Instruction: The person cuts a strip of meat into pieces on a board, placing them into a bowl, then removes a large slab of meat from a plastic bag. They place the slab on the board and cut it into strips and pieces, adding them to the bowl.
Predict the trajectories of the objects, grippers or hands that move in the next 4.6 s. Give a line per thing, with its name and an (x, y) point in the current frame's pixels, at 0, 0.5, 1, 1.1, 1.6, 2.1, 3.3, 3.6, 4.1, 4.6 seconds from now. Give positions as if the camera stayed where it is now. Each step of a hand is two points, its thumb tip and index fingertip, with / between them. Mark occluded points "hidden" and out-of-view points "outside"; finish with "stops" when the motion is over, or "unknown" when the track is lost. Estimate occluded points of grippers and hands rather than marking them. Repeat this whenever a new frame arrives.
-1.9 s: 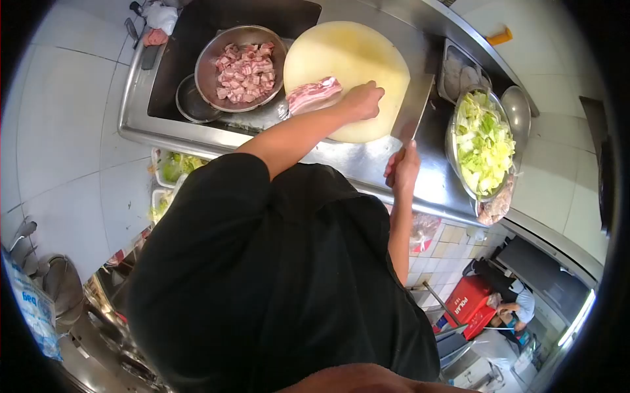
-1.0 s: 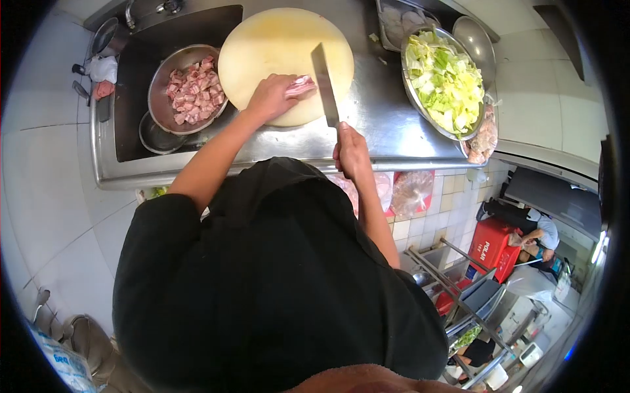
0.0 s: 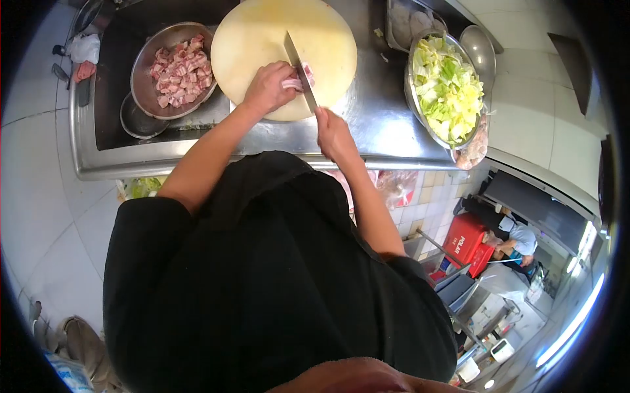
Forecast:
cleaver with wooden handle: (302, 74) (309, 93) (360, 88) (361, 93) (351, 98) (365, 102) (324, 100) (318, 85) (312, 69) (317, 78)
strip of pork belly: (288, 84) (256, 64) (248, 66) stops
small cut piece of pork: (308, 75) (308, 75) (324, 89) (325, 91) (328, 88) (336, 83) (311, 93) (315, 86) (316, 74) (312, 78)
left hand: (291, 88)/(293, 77) (267, 65)/(261, 55) (307, 95)/(311, 84) (318, 98)/(323, 83) (323, 97)/(326, 78) (334, 89)/(343, 75) (307, 95)/(310, 85) (308, 90)/(310, 81) (310, 85)/(309, 77) (305, 80)/(300, 76)
right hand: (319, 109)/(315, 116) (326, 125)/(322, 135) (370, 122)/(355, 143) (370, 126)/(357, 147) (363, 138)/(347, 152) (369, 138)/(352, 149) (343, 140)/(338, 143) (333, 123)/(329, 128) (326, 105)/(324, 111) (331, 112)/(329, 122)

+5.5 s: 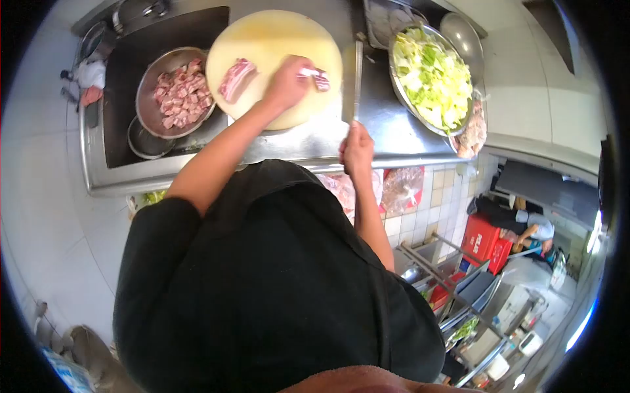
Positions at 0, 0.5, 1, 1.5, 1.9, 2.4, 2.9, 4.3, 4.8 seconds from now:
cleaver with wooden handle: (353, 86) (339, 100) (338, 94) (301, 98) (297, 105) (279, 80) (288, 98) (312, 111) (307, 111)
strip of pork belly: (237, 80) (237, 80) (248, 75) (279, 99) (279, 101) (272, 93) (263, 91) (238, 81) (238, 81)
small cut piece of pork: (317, 78) (242, 80) hidden hidden hidden hidden hidden hidden hidden
small cut piece of pork: hidden hidden hidden hidden hidden (288, 86) (288, 86) (296, 102) (294, 101)
left hand: (307, 78)/(313, 66) (250, 87)/(245, 71) (262, 79)/(253, 62) (281, 106)/(282, 92) (283, 105)/(285, 94) (277, 97)/(277, 88) (270, 92)/(267, 85) (296, 110)/(298, 99) (294, 108)/(294, 99)
right hand: (353, 123)/(343, 126) (346, 132)/(336, 138) (344, 127)/(337, 129) (320, 135)/(313, 144) (319, 141)/(317, 149) (299, 110)/(299, 116) (309, 129)/(308, 137) (329, 145)/(323, 158) (323, 141)/(319, 150)

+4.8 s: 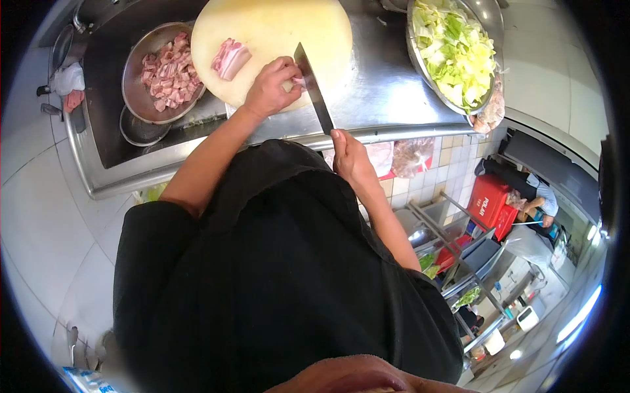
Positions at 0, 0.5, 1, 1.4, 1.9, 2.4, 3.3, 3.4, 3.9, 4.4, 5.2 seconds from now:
cleaver with wooden handle: (314, 90) (310, 34) (309, 52) (267, 62) (296, 83) (321, 83) (289, 94) (275, 69) (301, 98) (331, 83) (313, 88)
strip of pork belly: (230, 59) (230, 59) (230, 59) (230, 59) (230, 59) (238, 57) (275, 83) (271, 89) (240, 64) stops
small cut piece of pork: (298, 82) (277, 82) (272, 74) (239, 67) (190, 61) hidden hidden hidden hidden hidden hidden
small cut piece of pork: hidden hidden hidden hidden hidden hidden hidden (286, 70) (297, 78) (308, 87) (302, 91)
left hand: (298, 85)/(298, 75) (276, 90)/(272, 82) (277, 78)/(271, 67) (316, 88)/(322, 68) (206, 55)/(195, 41) (244, 66)/(237, 43) (275, 92)/(276, 81) (277, 91)/(278, 81) (247, 66)/(243, 57) (306, 103)/(305, 90) (303, 96)/(303, 83)
right hand: (334, 126)/(330, 133) (331, 63)/(322, 85) (321, 95)/(331, 86) (299, 122)/(318, 101) (312, 132)/(326, 117) (330, 127)/(330, 131) (314, 130)/(315, 134) (297, 107)/(298, 111) (334, 131)/(330, 154) (350, 124)/(339, 136) (336, 130)/(334, 132)

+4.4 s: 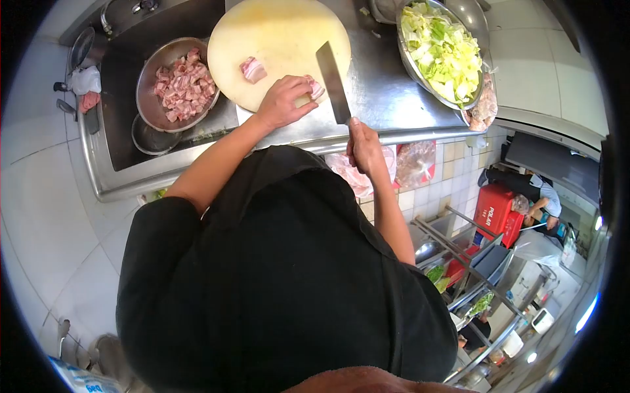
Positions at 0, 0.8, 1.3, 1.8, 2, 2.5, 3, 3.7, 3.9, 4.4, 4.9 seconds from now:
cleaver with wooden handle: (334, 84) (318, 89) (303, 67) (309, 60) (313, 68) (297, 29) (264, 60) (230, 38) (239, 30) (339, 100) (240, 89)
strip of pork belly: (253, 70) (253, 70) (253, 70) (253, 70) (253, 70) (253, 70) (250, 70) (252, 80) (253, 72) (233, 67) (207, 61)
small cut piece of pork: (314, 88) (308, 93) (307, 95) (303, 80) (305, 84) (316, 95) (301, 82) (301, 82) (300, 82) (298, 83) hidden
left hand: (312, 102)/(311, 90) (309, 98)/(309, 87) (310, 96)/(309, 87) (306, 88)/(297, 75) (307, 90)/(304, 81) (304, 103)/(306, 99) (252, 77)/(246, 71) (252, 84)/(249, 75) (247, 87)/(244, 79) (301, 82)/(286, 59) (222, 63)/(207, 50)
right hand: (353, 119)/(344, 133) (341, 123)/(339, 129) (325, 98)/(328, 105) (336, 90)/(332, 114) (338, 98)/(336, 115) (316, 47)/(313, 66) (292, 85)/(293, 104) (252, 59)/(257, 66) (266, 49)/(265, 69) (360, 124)/(352, 155) (258, 112)/(266, 132)

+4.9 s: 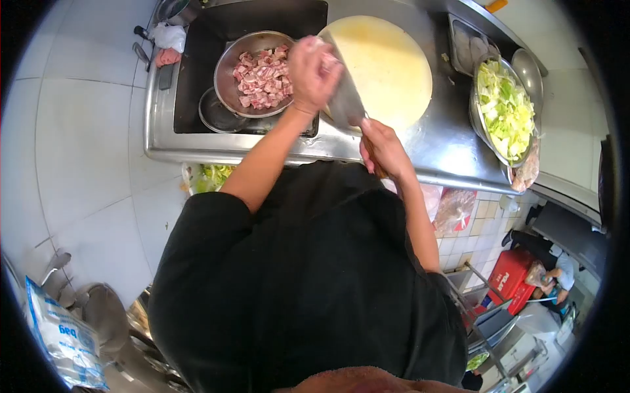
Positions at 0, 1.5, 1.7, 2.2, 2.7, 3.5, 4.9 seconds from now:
cleaver with wooden handle: (346, 94) (389, 96) stops
large slab of skin-on pork: hidden (402, 199) (402, 199) (402, 199) (402, 199) (400, 196) (431, 219)
thin translucent plastic bag: hidden (415, 196) (425, 201) (412, 208) (394, 206) (389, 208) (419, 229)
left hand: (339, 66)/(328, 49) (404, 200)/(406, 194) (406, 195)/(391, 184) (396, 216)/(393, 205) (372, 204)/(377, 204) (391, 181)/(389, 168) (419, 187)/(414, 183)
right hand: (362, 119)/(362, 140) (404, 192)/(402, 193) (407, 204)/(404, 200) (386, 223)/(388, 219) (390, 210)/(388, 209) (396, 200)/(399, 191) (436, 224)/(439, 219)

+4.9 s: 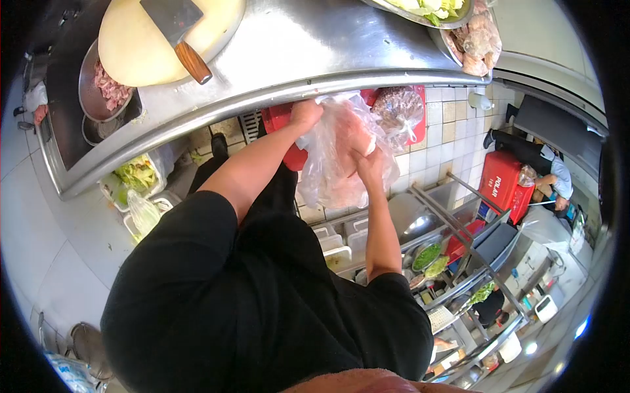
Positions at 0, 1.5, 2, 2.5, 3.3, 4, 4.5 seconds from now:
large slab of skin-on pork: (352, 142) (376, 152) (378, 97) (94, 41) (51, 96) (148, 28) (81, 86)
thin translucent plastic bag: (335, 162) (337, 183) (265, 159) (173, 177) (126, 260) (140, 241) hidden
left hand: (320, 105)/(315, 102) (313, 109)/(305, 114) (230, 101)/(246, 97) (146, 150)/(132, 119) (133, 277)/(131, 276) (142, 203)/(140, 200) (79, 108)/(99, 77)
right hand: (352, 150)/(357, 141) (393, 211)/(404, 184) (511, 159)/(502, 111) unknown

